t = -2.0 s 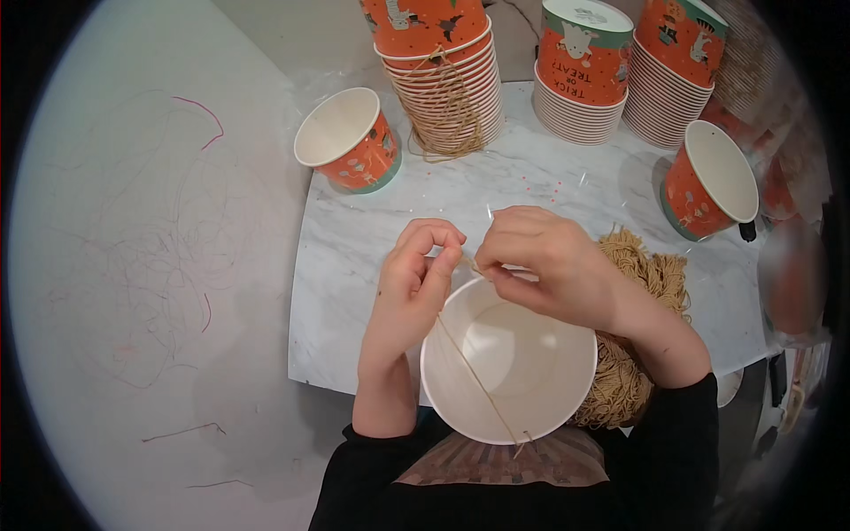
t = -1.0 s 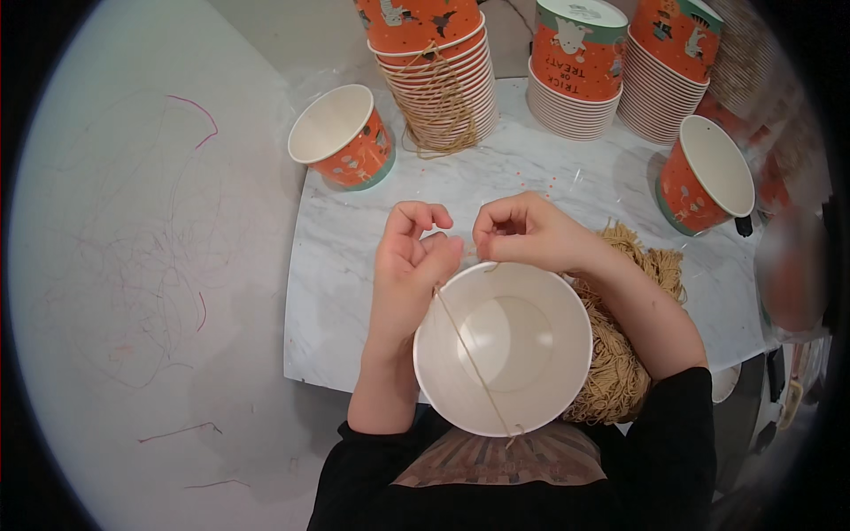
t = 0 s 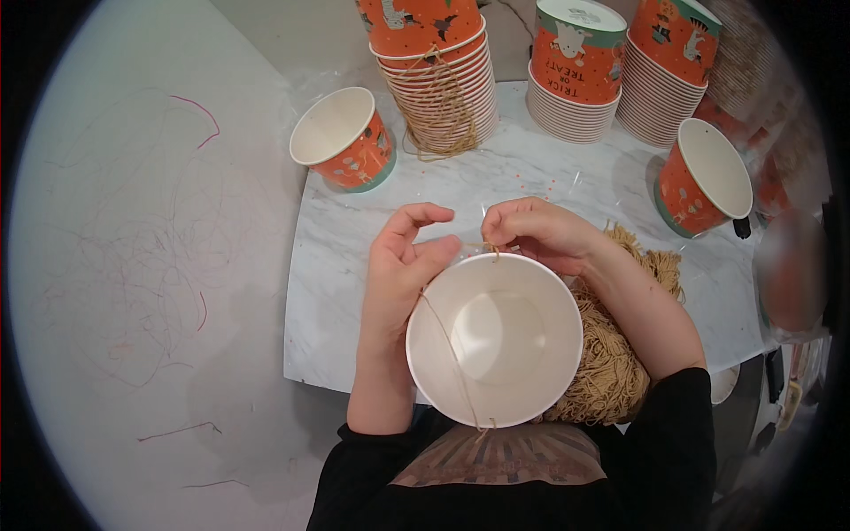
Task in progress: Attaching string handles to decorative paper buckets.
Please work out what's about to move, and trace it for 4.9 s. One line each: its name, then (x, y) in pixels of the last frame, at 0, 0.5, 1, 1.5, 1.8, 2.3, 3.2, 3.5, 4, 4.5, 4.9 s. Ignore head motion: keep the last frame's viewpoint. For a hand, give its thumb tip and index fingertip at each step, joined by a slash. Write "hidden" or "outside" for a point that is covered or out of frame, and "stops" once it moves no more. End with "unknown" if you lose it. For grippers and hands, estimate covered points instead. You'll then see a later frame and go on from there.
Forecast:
orange Halloween paper bucket: (494, 340) (498, 341) (506, 343) (507, 338) (510, 334) (509, 325) (491, 288) (465, 228) (524, 133) (492, 139) (382, 101)
tan twine string: (453, 350) (455, 356) (462, 358) (465, 356) (469, 355) (469, 348) (414, 324) (482, 324) (512, 231) hidden hidden
left hand: (454, 245)/(441, 213) (465, 244)/(473, 249) (466, 245)/(469, 256) (458, 247)/(459, 259) (457, 250)/(459, 260) (451, 245)/(453, 257) (422, 247)/(426, 255) (476, 279)/(464, 281) (436, 238)/(440, 227) (456, 217)/(426, 175) (465, 262)/(461, 199)
right hand: (494, 237)/(490, 245) (489, 236)/(485, 243) (493, 250)/(487, 256) (489, 245)/(485, 253) (497, 247)/(492, 250) (495, 233)/(488, 237) (519, 210)/(499, 203) (541, 255)/(506, 154) (595, 184)/(579, 67) (536, 247)/(553, 79) (442, 222)/(444, 13)

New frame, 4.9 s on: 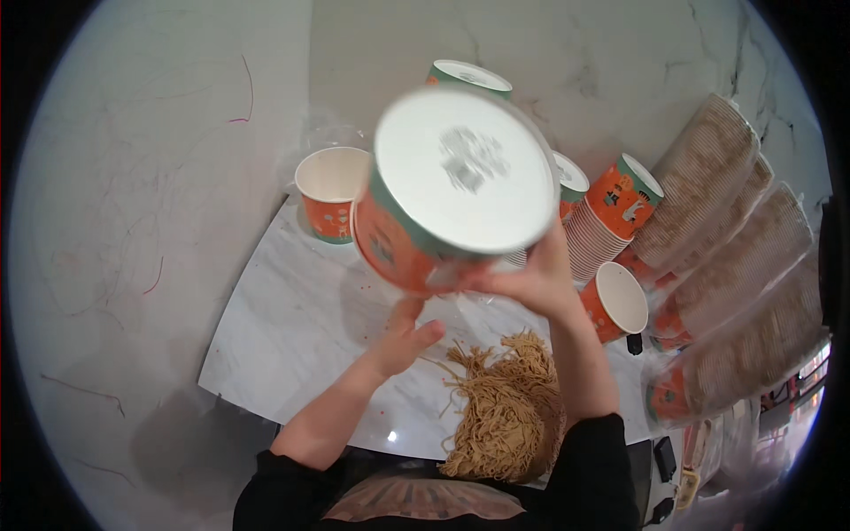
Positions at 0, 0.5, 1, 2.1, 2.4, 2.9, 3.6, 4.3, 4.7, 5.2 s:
orange Halloween paper bucket: (452, 192) (480, 55) (470, 103) (475, 119) stops
left hand: (438, 326)/(440, 281) (418, 125)/(420, 117) (423, 150)/(412, 150) (347, 248)/(342, 218) (331, 258)/(316, 218) (334, 256)/(317, 205) (335, 259)/(322, 206) (336, 256)/(319, 204) (337, 256)/(325, 210) unknown
right hand: (457, 287)/(513, 157) (463, 72)/(520, 39) (466, 111)/(496, 93) (475, 330)/(486, 273) (484, 335)/(474, 318) (479, 339)/(482, 342) (482, 334)/(480, 345) (519, 307)/(524, 303) (501, 320)/(501, 264) (504, 304)/(519, 314)

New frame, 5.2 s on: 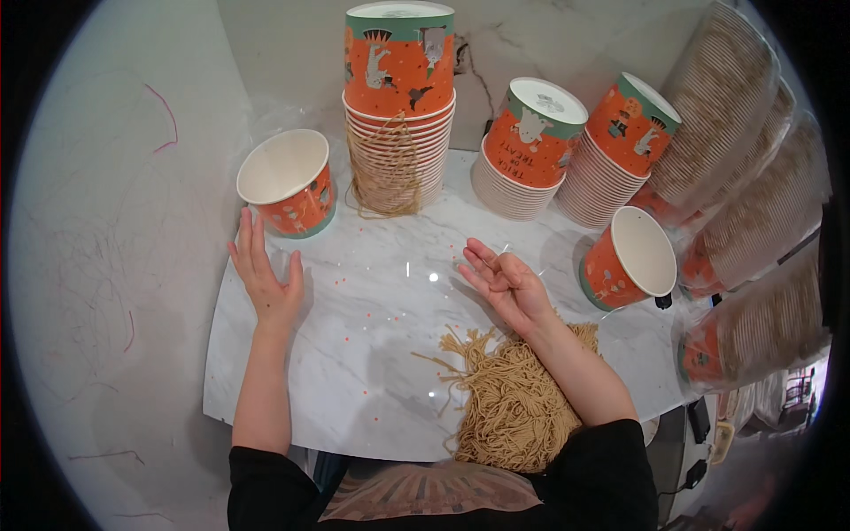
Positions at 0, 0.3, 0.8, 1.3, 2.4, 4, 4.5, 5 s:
orange Halloween paper bucket: (288, 183) (288, 183) (276, 188) (268, 201) (284, 199) (352, 265) (314, 255) (319, 253)
tan twine string: hidden hidden hidden hidden hidden (386, 244) (334, 291) (351, 288)
right hand: (496, 272)/(516, 281) (499, 267)/(519, 285) (498, 267)/(519, 285) (500, 267)/(521, 285) (486, 279)/(484, 284) (318, 134)/(333, 142) (329, 257)/(322, 288) (365, 288)/(350, 265)

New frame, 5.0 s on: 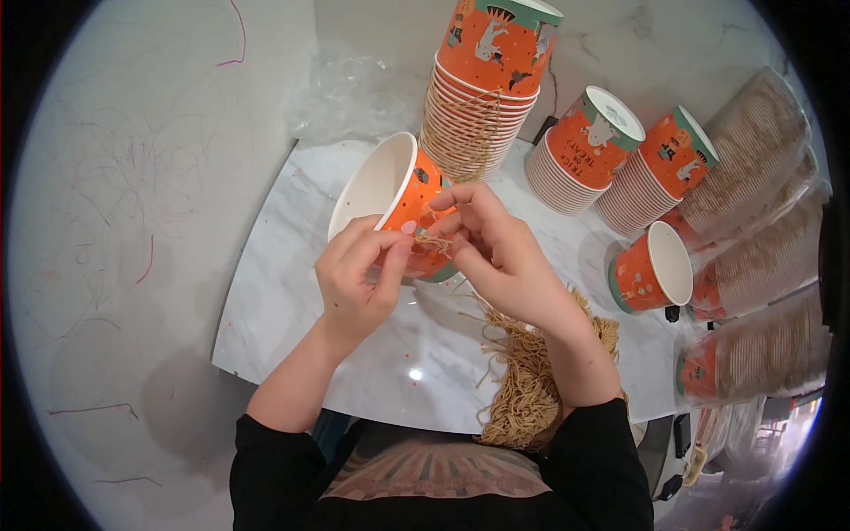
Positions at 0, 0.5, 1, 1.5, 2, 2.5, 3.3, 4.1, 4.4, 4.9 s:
orange Halloween paper bucket: (394, 203) (403, 203) (414, 207) (418, 213) (411, 219) (413, 217) (429, 226) (420, 218) (422, 220) (415, 233)
tan twine string: (433, 243) (415, 264) (426, 259) (422, 264) (450, 236) (447, 256) (449, 246) (456, 294) (457, 296) (446, 302)
left hand: (410, 245)/(406, 236) (428, 269)/(421, 249) (421, 260)/(420, 258) (418, 269)/(417, 268) (415, 259)/(415, 255) (422, 263)/(424, 239) (419, 261)/(419, 249) (437, 293)/(434, 222) (440, 292)/(436, 223) (417, 252)/(430, 233)
right hand: (453, 244)/(439, 219) (435, 259)/(431, 241) (449, 270)/(442, 252) (442, 274)/(436, 259) (474, 237)/(476, 225) (448, 261)/(450, 252) (458, 244)/(459, 238) (463, 245)/(471, 232) (462, 245)/(469, 232) (450, 255)/(457, 243)

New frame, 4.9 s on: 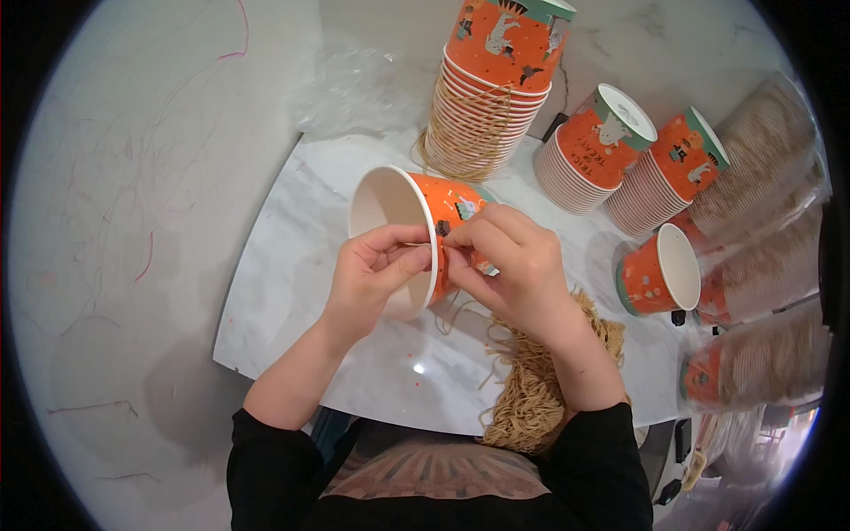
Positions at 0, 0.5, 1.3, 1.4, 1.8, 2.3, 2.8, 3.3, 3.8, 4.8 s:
orange Halloween paper bucket: (421, 231) (415, 237) (418, 245) (418, 247) (415, 242) (416, 236) (406, 233) (413, 227) (480, 374) (483, 361)
tan twine string: (452, 303) (451, 313) (460, 251) (448, 246) (444, 252) (436, 247) (426, 217) (400, 215) (466, 284) (436, 278)
left hand: (422, 251)/(436, 231) (426, 252)/(436, 245) (415, 271)/(414, 260) (415, 268)/(422, 251) (404, 250)/(428, 225) (405, 238)/(425, 228) (393, 237)/(392, 234) (404, 250)/(393, 236) (438, 293)/(459, 278) (427, 250)/(448, 281)
right hand: (457, 255)/(464, 243) (453, 255)/(459, 243) (488, 253)/(486, 244) (476, 252)/(469, 241) (463, 252)/(459, 244) (450, 256)/(448, 240) (460, 233)/(452, 204) (450, 244)/(445, 210) (503, 301)/(477, 280) (465, 288)/(460, 282)

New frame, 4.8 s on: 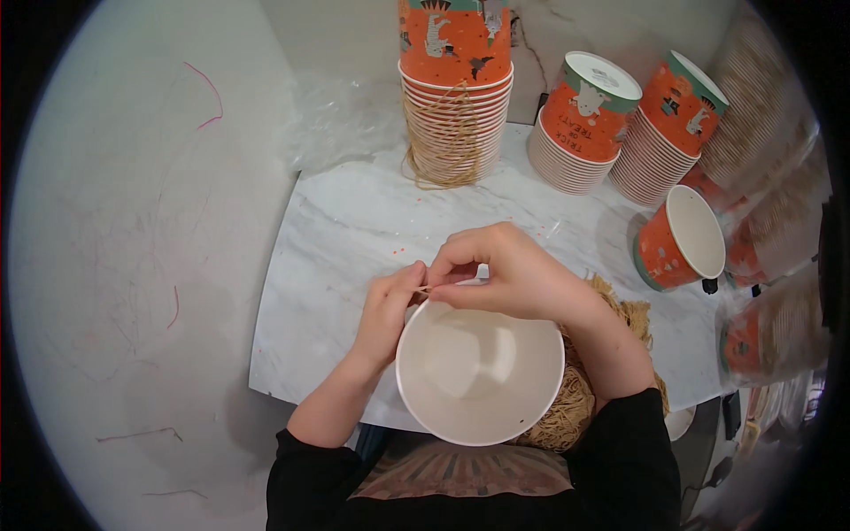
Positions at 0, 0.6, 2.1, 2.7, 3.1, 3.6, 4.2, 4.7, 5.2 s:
tan twine string: (424, 289) (415, 258) (429, 272) (429, 280) (432, 291) (421, 270) (432, 282) (431, 286) (428, 288)
left hand: (414, 263)/(443, 289) (412, 268)/(428, 239) (419, 275)/(419, 269) (417, 271)/(408, 272) (421, 277)/(406, 281) (428, 273)/(427, 266) (423, 273)/(438, 272) (426, 276)/(428, 284) (425, 283)/(424, 279)
right hand: (446, 296)/(444, 290) (446, 276)/(449, 271) (440, 272)/(443, 264) (453, 289)/(444, 278) (433, 317)/(447, 286) (450, 290)/(452, 279) (449, 286)/(450, 274) (450, 290)/(447, 280) (443, 296)/(445, 284)

